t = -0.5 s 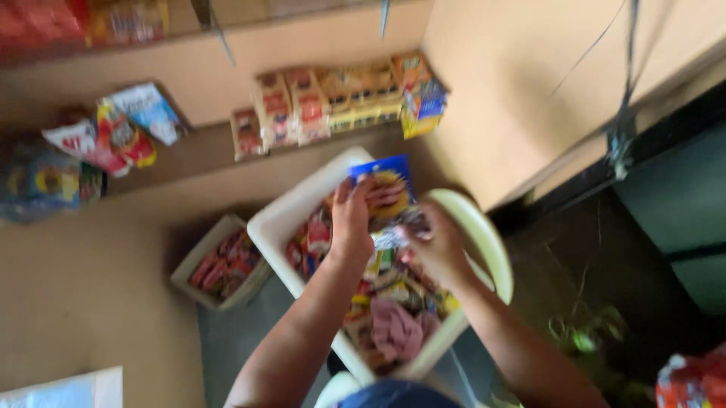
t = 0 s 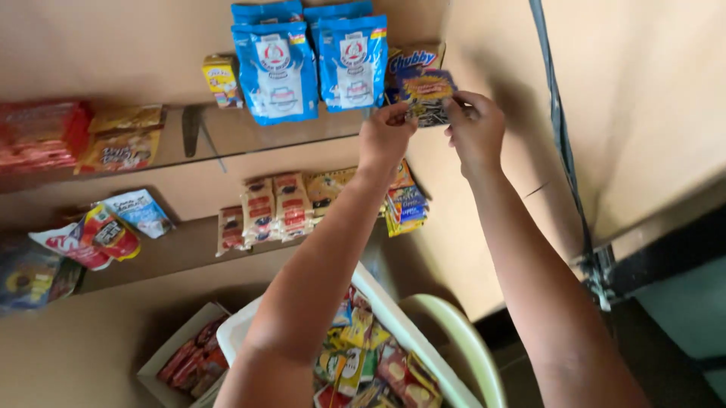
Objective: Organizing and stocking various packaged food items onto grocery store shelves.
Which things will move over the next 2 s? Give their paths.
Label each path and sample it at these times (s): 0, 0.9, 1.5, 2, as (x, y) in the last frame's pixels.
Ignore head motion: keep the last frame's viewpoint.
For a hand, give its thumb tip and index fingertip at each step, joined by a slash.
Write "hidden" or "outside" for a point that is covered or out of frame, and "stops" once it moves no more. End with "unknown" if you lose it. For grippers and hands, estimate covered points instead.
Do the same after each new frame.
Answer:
blue snack packet with yellow sunburst logo: (428, 97) (411, 100) hidden hidden
left hand: (417, 120)/(409, 104) (401, 115)/(388, 106) (340, 358)/(330, 346) outside/(380, 377)
right hand: (446, 102)/(450, 100) (445, 97)/(458, 76) (351, 379)/(359, 365) outside

